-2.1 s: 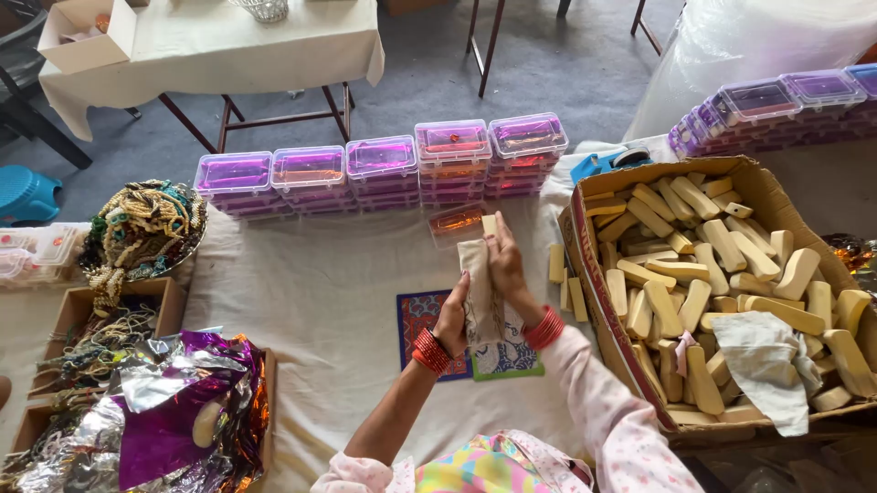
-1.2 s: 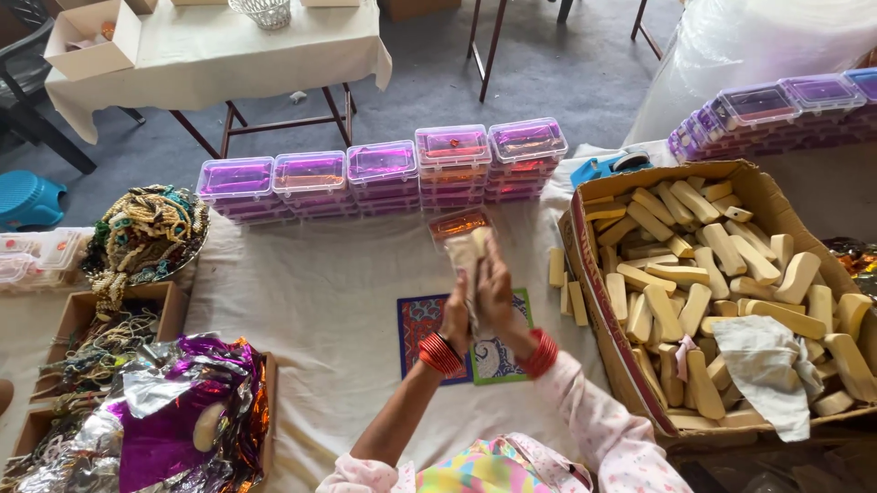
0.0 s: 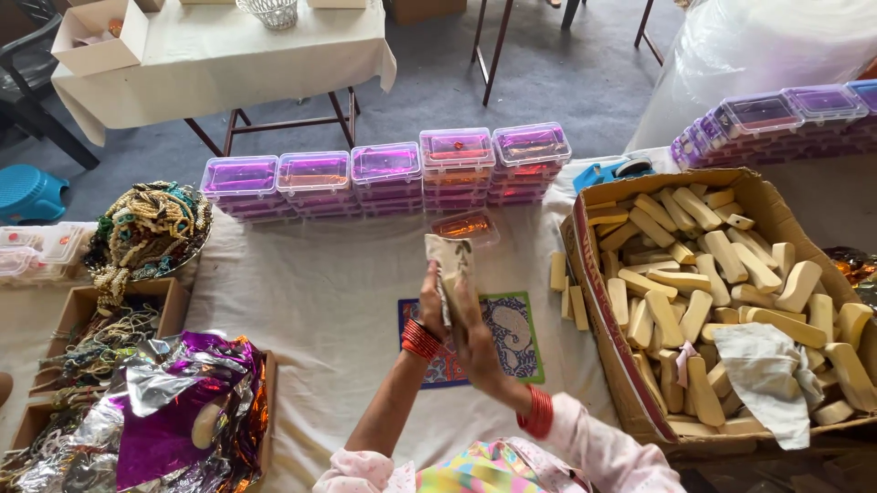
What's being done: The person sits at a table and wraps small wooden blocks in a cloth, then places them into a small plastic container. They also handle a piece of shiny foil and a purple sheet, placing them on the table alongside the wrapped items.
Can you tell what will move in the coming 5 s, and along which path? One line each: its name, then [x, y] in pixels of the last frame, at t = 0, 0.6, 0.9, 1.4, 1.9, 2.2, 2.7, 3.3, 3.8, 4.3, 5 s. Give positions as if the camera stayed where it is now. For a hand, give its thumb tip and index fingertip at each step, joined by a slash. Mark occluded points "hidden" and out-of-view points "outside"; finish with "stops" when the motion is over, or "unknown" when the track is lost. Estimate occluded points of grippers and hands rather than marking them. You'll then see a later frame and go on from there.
cream wiping cloth: [447, 263] [441, 269] [480, 301] [477, 286] [466, 281] [462, 264] [474, 278] [469, 276] [478, 301] [476, 302] [462, 282]
pale wooden block: [455, 294] [453, 303] [488, 247] [496, 249] [488, 267] [476, 278] [492, 253] [485, 262] [495, 244] [484, 239] [481, 267]
left hand: [430, 261]/[464, 266] [426, 266]/[460, 266] [470, 286]/[493, 279] [472, 287]/[491, 280] [461, 284]/[485, 279] [457, 272]/[484, 271] [468, 278]/[488, 271] [461, 272]/[486, 271] [466, 284]/[489, 277] [465, 283]/[494, 278] [452, 280]/[479, 276]
right hand: [457, 315]/[471, 280] [455, 323]/[460, 289] [490, 252]/[496, 224] [495, 263]/[500, 236] [484, 283]/[496, 252] [479, 299]/[498, 267] [489, 271]/[511, 239] [481, 282]/[502, 252] [491, 264]/[512, 229] [485, 258]/[498, 221] [476, 285]/[495, 252]

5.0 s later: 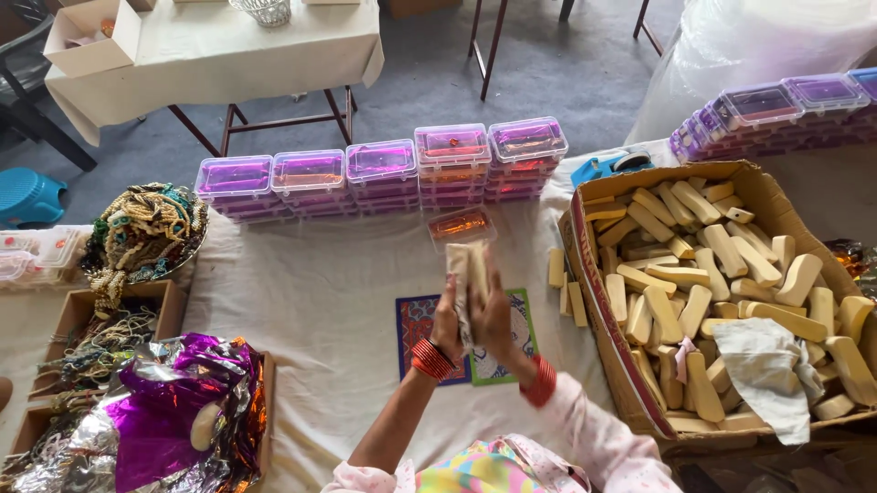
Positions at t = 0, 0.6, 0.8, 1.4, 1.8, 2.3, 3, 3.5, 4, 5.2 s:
cream wiping cloth: [459, 281] [452, 263] [449, 265] [458, 284] [452, 275] [445, 276] [447, 272] [441, 276] [460, 306] [465, 302]
pale wooden block: [477, 266] [458, 287] [459, 279] [474, 262] [452, 306] [462, 292] [450, 299] [450, 306] [496, 260] [477, 268]
left hand: [449, 278]/[476, 274] [440, 275]/[467, 270] [439, 273]/[468, 268] [449, 282]/[476, 276] [431, 273]/[464, 271] [432, 278]/[464, 279] [427, 278]/[462, 277] [423, 278]/[455, 272] [441, 289]/[471, 283] [457, 304]/[471, 291]
right hand: [472, 284]/[491, 250] [464, 308]/[465, 276] [467, 300]/[475, 266] [474, 283]/[480, 254] [454, 343]/[453, 311] [463, 320]/[467, 287] [458, 321]/[460, 287] [461, 325]/[465, 293] [493, 268]/[507, 245] [479, 292]/[488, 261]

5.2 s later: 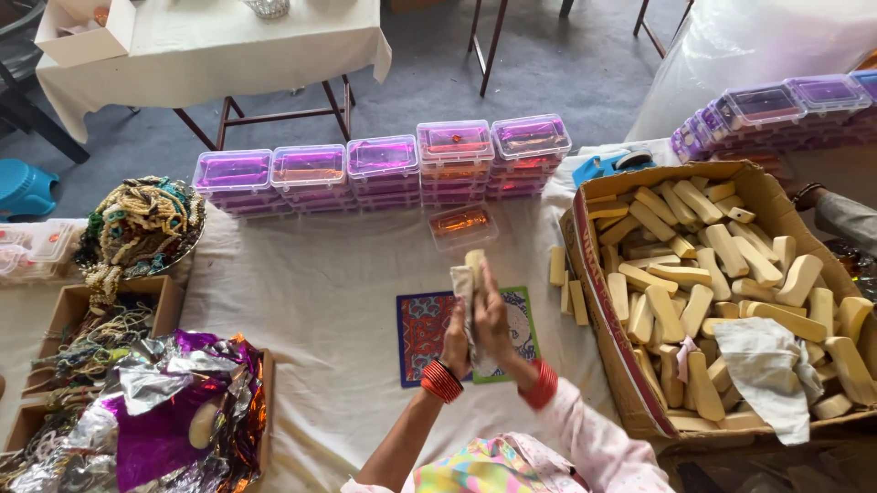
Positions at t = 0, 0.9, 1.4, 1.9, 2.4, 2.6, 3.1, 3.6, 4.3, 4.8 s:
cream wiping cloth: [463, 301] [456, 299] [432, 289] [432, 270] [425, 269] [461, 307] [470, 302] [458, 296] [458, 280] [451, 275]
pale wooden block: [476, 267] [465, 263] [445, 282] [441, 277] [443, 294] [471, 247] [487, 247] [477, 253] [471, 277] [459, 298]
left hand: [455, 303]/[469, 290] [451, 299]/[470, 289] [426, 289]/[456, 283] [422, 276]/[453, 273] [411, 273]/[444, 270] [449, 291]/[469, 283] [459, 287]/[482, 281] [447, 282]/[475, 281] [451, 284]/[472, 276] [438, 280]/[467, 284]
right hand: [478, 291]/[487, 260] [469, 288]/[476, 258] [442, 310]/[447, 279] [440, 304]/[439, 275] [439, 316]/[440, 283] [471, 265]/[480, 234] [486, 265]/[500, 237] [473, 278]/[490, 246] [473, 299]/[476, 266] [464, 325]/[474, 289]

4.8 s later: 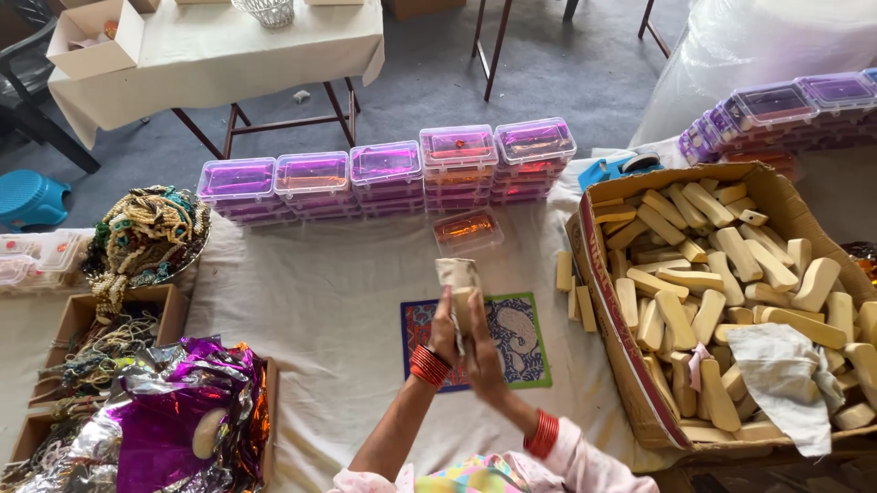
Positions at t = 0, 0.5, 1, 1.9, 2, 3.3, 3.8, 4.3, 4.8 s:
cream wiping cloth: [456, 283] [456, 289] [491, 317] [463, 294] [459, 289] [483, 328] [463, 297] [475, 317] [482, 357]
pale wooden block: [465, 307] [462, 318] [503, 312] [476, 299] [463, 313] [500, 278] [475, 308] [491, 291] [487, 299]
left hand: [443, 289]/[473, 292] [440, 289]/[471, 287] [484, 304]/[517, 301] [451, 292]/[482, 292] [441, 290]/[474, 288] [472, 310]/[499, 309] [454, 293]/[482, 286] [477, 314]/[489, 303] [472, 340]/[489, 338]
right hand: [470, 334]/[479, 298] [469, 343]/[475, 308] [507, 340]/[515, 301] [478, 317]/[486, 286] [467, 332]/[473, 299] [496, 276]/[512, 248] [479, 326]/[479, 297] [490, 304]/[503, 275] [490, 306]/[499, 282]

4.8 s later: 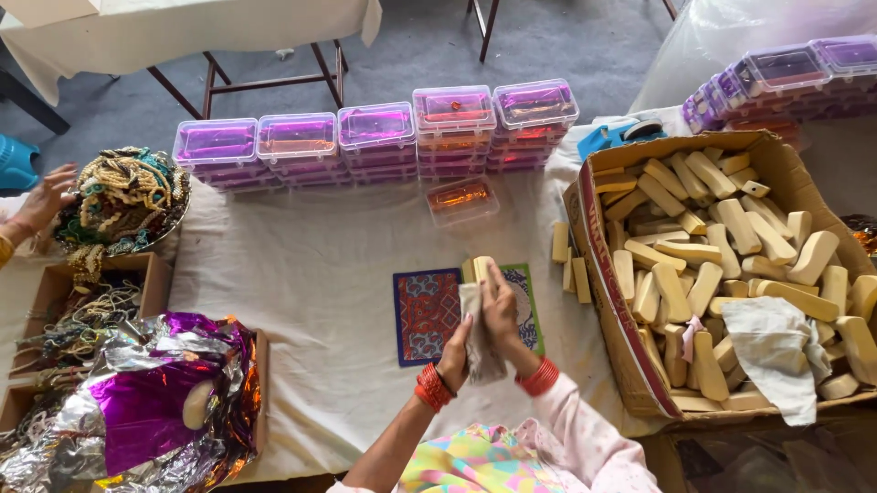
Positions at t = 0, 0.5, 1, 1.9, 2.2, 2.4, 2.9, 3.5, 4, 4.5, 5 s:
cream wiping cloth: [478, 333] [420, 374] [475, 348] [537, 345] stops
pale wooden block: [482, 274] [448, 313] [445, 305] stops
pale wooden block: [467, 271] [467, 271] [467, 271] [466, 273] [476, 285] [480, 288] stops
pile of shiny foil sheets: [148, 403] [148, 403] [148, 403] [148, 403] [148, 403] [148, 403] [139, 409] [130, 418] [115, 419] [105, 426] [91, 423]
left hand: [467, 316]/[484, 313] [405, 356]/[429, 355] [496, 381]/[482, 346] [310, 367]/[299, 352] [177, 404]/[156, 394] [168, 418]/[127, 403] [167, 411]/[131, 421] [145, 420]/[136, 419] [110, 434]/[104, 429] [207, 403]/[198, 382] [230, 413]/[226, 409]
right hand: [486, 281]/[495, 257] [453, 308]/[452, 294] [483, 336]/[471, 335] [449, 330]/[447, 283] [474, 329]/[465, 303] [485, 340]/[479, 316] [492, 345]/[487, 321] [491, 346]/[486, 322] [491, 346]/[485, 323] [490, 344]/[486, 318] [302, 383]/[265, 380]

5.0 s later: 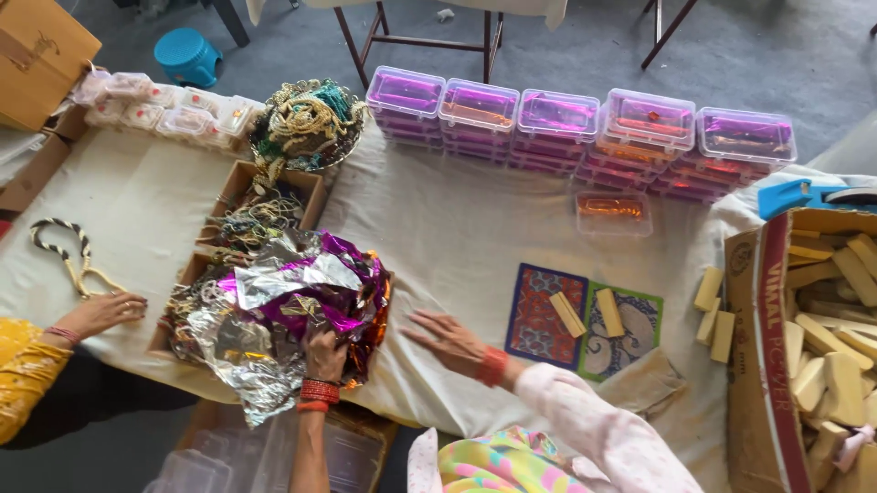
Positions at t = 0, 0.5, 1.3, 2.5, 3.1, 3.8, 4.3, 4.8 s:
purple and silver foil sheet: hidden hidden [322, 263] [346, 270] [350, 273] [497, 287] [498, 344] [526, 357]
smooth oval stone: [329, 325] [328, 327] [326, 324] [332, 327] [329, 325] [312, 316] [297, 308] [297, 308]
pile of shiny foil sheets: [285, 318] [285, 315] [287, 310] [289, 315] [286, 313] [262, 300] [269, 291] [269, 291]
left hand: [346, 341]/[344, 337] [303, 331]/[303, 324] [336, 331]/[295, 301] [336, 345]/[317, 318] [330, 335]/[315, 321] [308, 316]/[294, 306] [465, 306]/[471, 329] [519, 315]/[507, 305]
right hand: [429, 343]/[402, 328] [340, 311]/[323, 294] [323, 302]/[321, 295] [382, 269]/[381, 275] [385, 264]/[385, 265] [545, 324]/[547, 313] [537, 378]/[534, 369] [597, 349]/[588, 337]

